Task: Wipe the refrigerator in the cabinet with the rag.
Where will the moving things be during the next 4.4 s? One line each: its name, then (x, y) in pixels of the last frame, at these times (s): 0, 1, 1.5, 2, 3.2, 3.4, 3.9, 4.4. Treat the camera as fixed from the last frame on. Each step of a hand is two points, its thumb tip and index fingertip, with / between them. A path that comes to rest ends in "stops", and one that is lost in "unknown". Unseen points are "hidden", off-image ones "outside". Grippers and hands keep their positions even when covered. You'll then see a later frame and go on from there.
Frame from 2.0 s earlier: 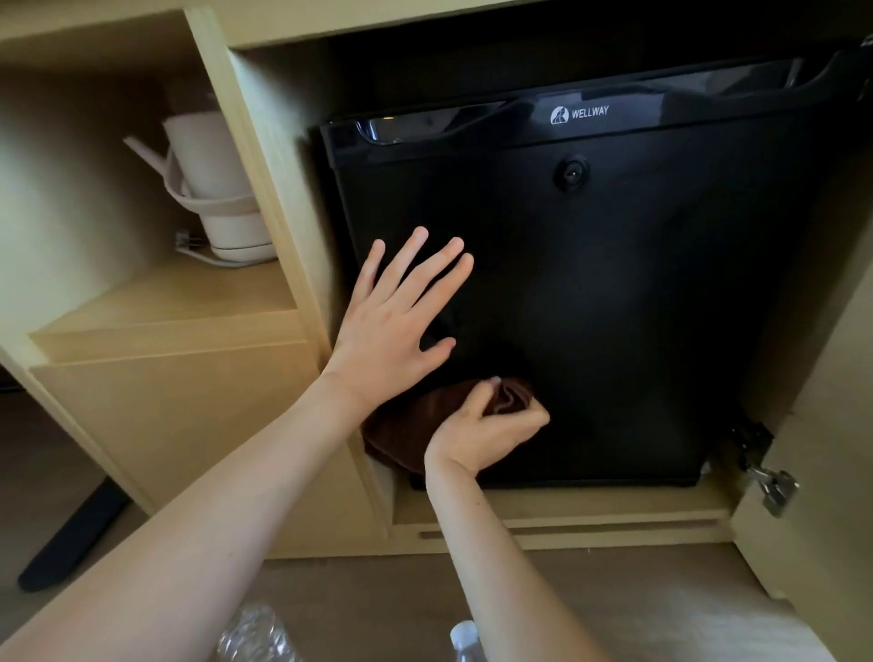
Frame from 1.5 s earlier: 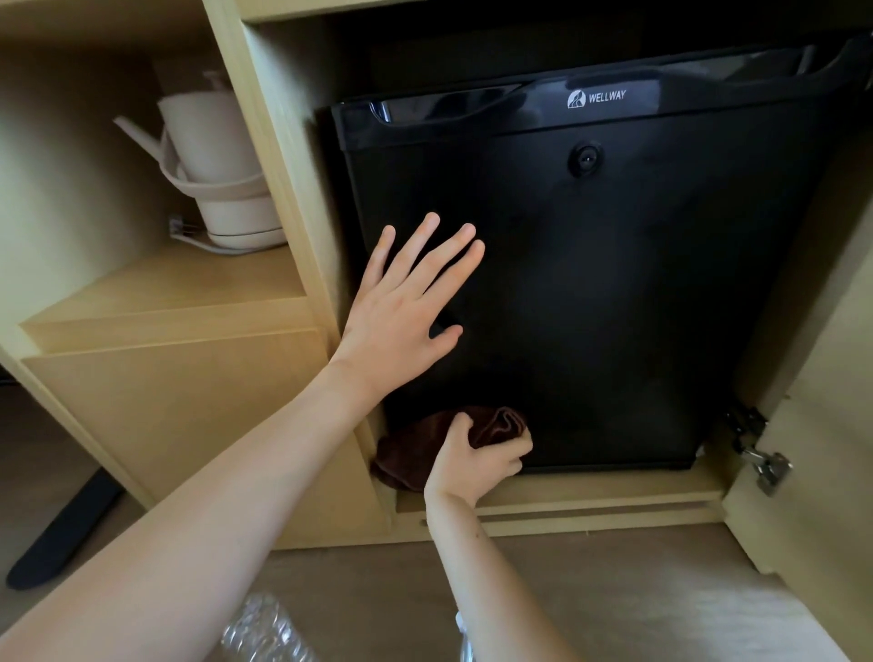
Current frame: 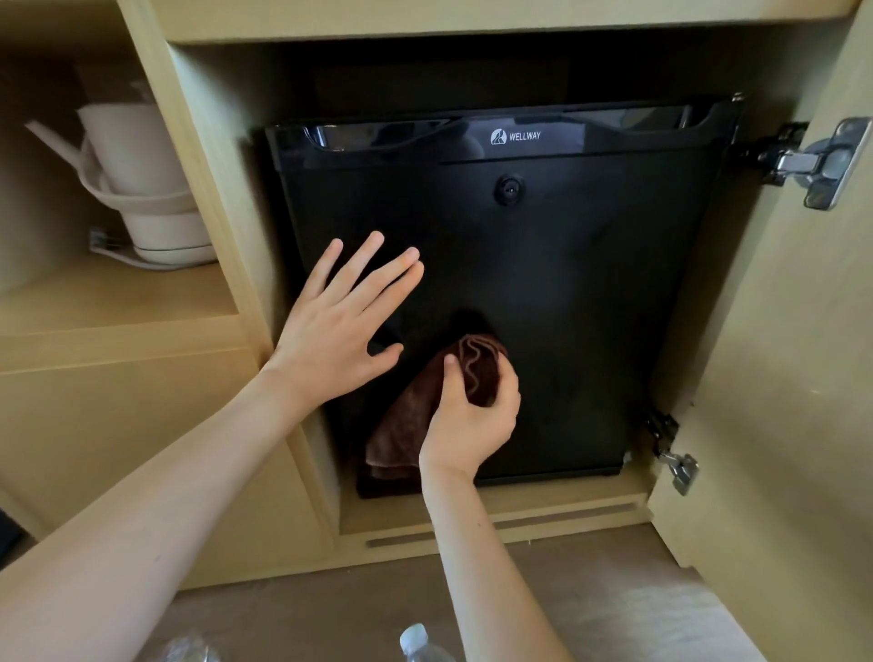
dark brown rag: (426, 410) (491, 440) (521, 461) (547, 447) (521, 477) (468, 488) (381, 499) (383, 446)
left hand: (398, 337)/(411, 255) (449, 332)/(471, 257) (491, 333)/(514, 261) (493, 332)/(514, 262) (493, 328)/(514, 265) (482, 335)/(507, 278) (432, 360)/(454, 307) (415, 325)/(427, 266)
right hand: (451, 361)/(488, 351) (542, 399)/(569, 405) (564, 419)/(589, 426) (595, 406)/(617, 419) (569, 443)/(592, 454) (512, 451)/(536, 459) (420, 463)/(445, 471) (430, 403)/(451, 410)

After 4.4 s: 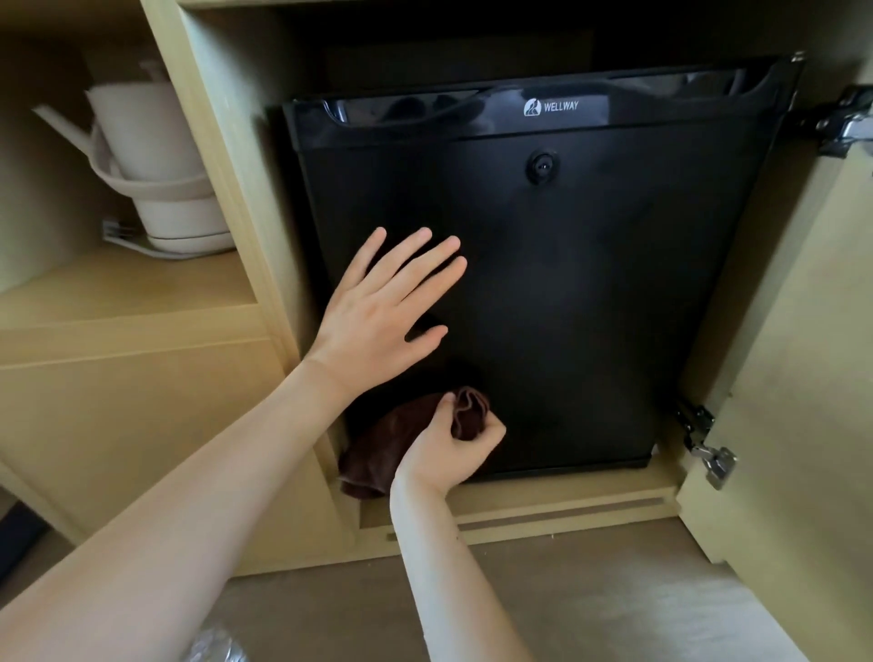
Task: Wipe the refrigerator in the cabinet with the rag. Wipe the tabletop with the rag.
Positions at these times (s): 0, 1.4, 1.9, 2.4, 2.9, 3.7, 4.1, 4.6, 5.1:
dark brown rag: (405, 440) (652, 383) hidden hidden hidden hidden hidden hidden hidden
left hand: (439, 314)/(452, 251) (454, 343)/(450, 312) unknown
right hand: (453, 395)/(474, 402) (648, 359)/(639, 324) unknown

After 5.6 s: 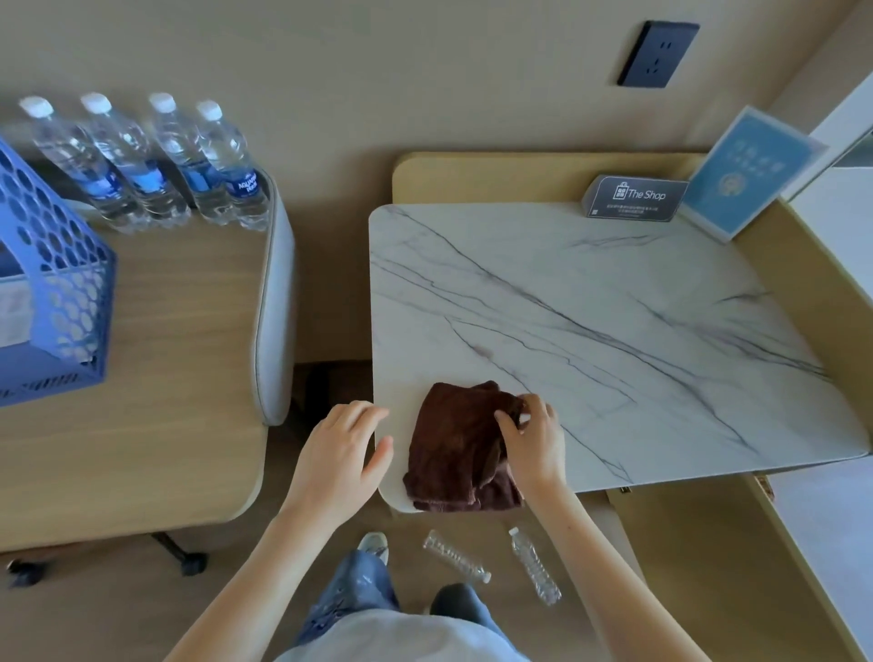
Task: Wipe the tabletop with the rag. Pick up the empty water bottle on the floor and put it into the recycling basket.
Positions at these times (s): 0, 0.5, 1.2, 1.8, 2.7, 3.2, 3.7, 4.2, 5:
dark brown rag: (461, 446) (455, 438) (417, 289) (406, 245) (423, 261) stops
left hand: (388, 437)/(385, 420) (394, 431)/(388, 401) (362, 339)/(361, 330) (359, 312)/(358, 305) (468, 559)/(453, 530) outside outside outside outside
right hand: (500, 411)/(512, 408) (428, 443)/(437, 401) (396, 287)/(405, 261) (396, 249)/(403, 228) (573, 548)/(572, 513) outside/(620, 651) outside outside outside

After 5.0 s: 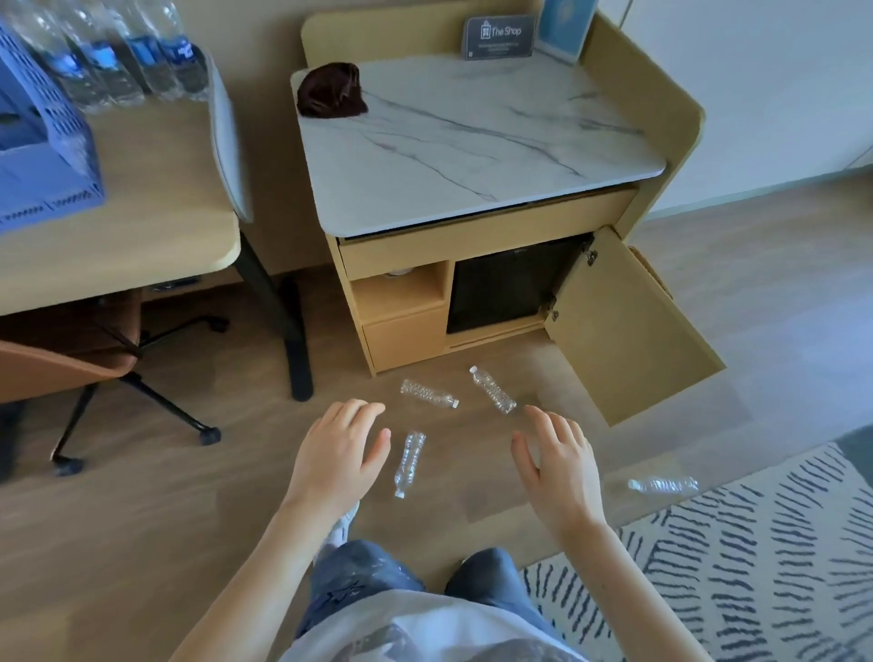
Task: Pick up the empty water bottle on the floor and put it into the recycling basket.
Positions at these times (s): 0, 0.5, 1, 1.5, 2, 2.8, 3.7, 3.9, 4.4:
empty clear plastic bottle: (428, 394) (428, 394) (428, 394) (428, 394) (428, 394) (430, 405) (431, 420) (431, 420) (411, 409)
empty clear plastic bottle: (408, 464) (408, 464) (408, 464) (408, 464) (408, 464) (419, 451) (436, 454) (436, 453) (431, 442)
left hand: (382, 430)/(379, 416) (299, 357)/(312, 351) (286, 421)/(302, 413) (359, 390)/(368, 385) (408, 407)/(414, 399) (418, 411)/(426, 395) (418, 429)/(426, 411) (418, 430)/(425, 413) (403, 421)/(408, 401)
right hand: (522, 434)/(526, 416) (387, 418)/(409, 413) (353, 507)/(383, 504) (391, 450)/(409, 453) (409, 445)/(418, 444) (413, 457)/(430, 449) (429, 446)/(446, 469) (426, 446)/(432, 457) (417, 441)/(433, 451)

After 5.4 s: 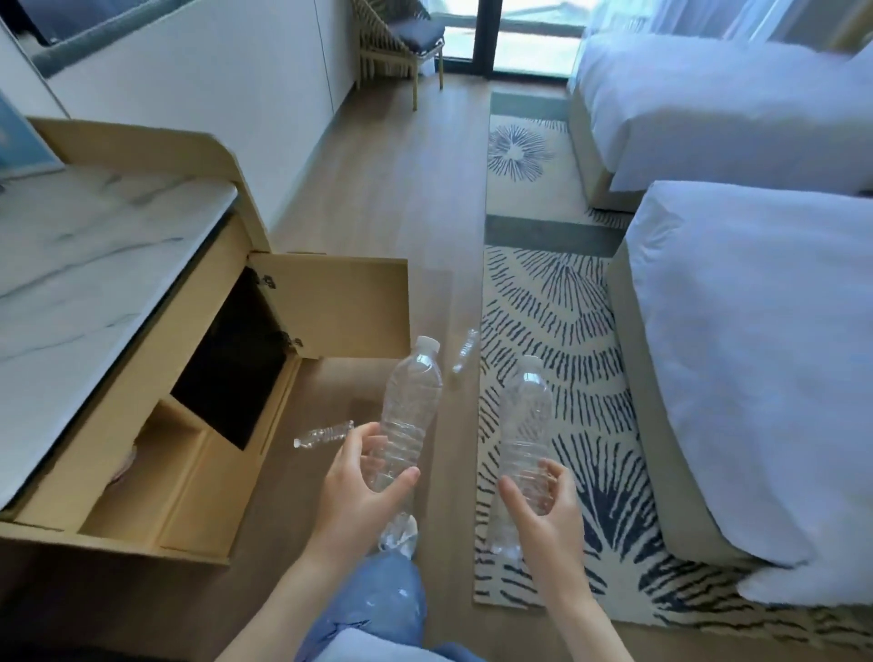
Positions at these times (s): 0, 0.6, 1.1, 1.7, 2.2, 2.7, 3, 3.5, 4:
empty clear plastic bottle: (405, 430) (537, 174) (587, 103) (503, 75) (425, 63) (361, 78) (330, 114) (268, 177) (285, 281)
empty clear plastic bottle: (522, 457) (615, 187) (650, 93) (547, 49) (449, 31) (358, 36) (320, 69) (265, 137) (287, 248)
left hand: (415, 471)/(388, 429) (554, 179)/(533, 158) (611, 97)/(590, 88) (526, 60)/(506, 61) (445, 41)/(429, 44) (376, 52)/(367, 56) (340, 87)/(331, 92) (275, 150)/(264, 160) (288, 260)/(279, 271)
right hand: (498, 479)/(531, 455) (598, 198)/(617, 194) (641, 107)/(650, 102) (546, 56)/(546, 58) (453, 41)/(451, 39) (369, 43)/(361, 40) (331, 73)/(324, 73) (276, 141)/(271, 141) (293, 250)/(290, 250)

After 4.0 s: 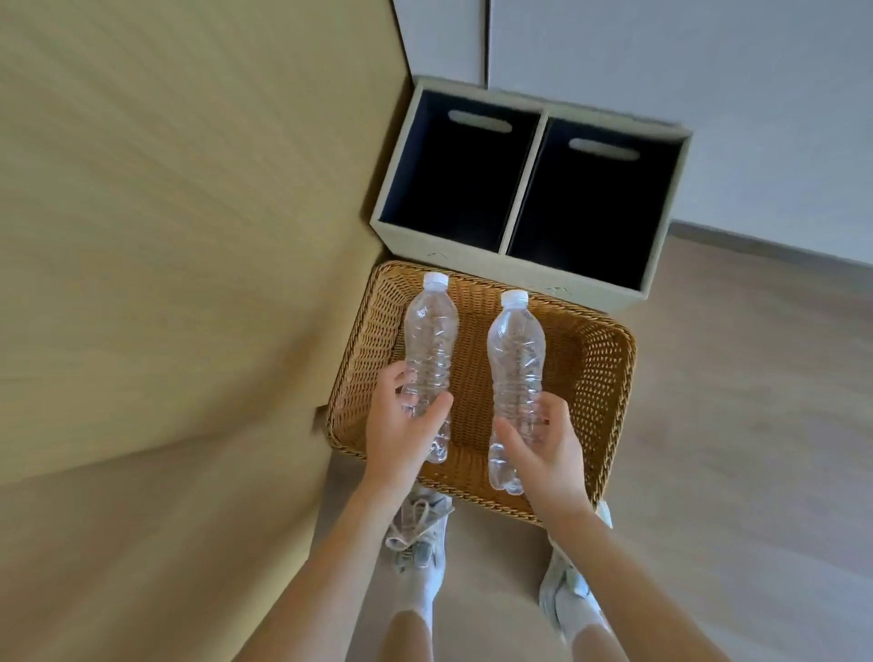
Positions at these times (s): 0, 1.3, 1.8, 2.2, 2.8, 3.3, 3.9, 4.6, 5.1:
empty clear plastic bottle: (428, 364) (440, 342) (440, 342) (440, 342) (440, 342) (440, 342) (440, 342) hidden hidden
empty clear plastic bottle: (516, 389) (463, 378) (463, 378) (463, 378) (463, 378) (463, 378) (463, 378) hidden hidden
left hand: (451, 393)/(417, 363) (443, 356)/(433, 354) unknown
right hand: (495, 416)/(527, 394) (499, 378)/(504, 371) unknown

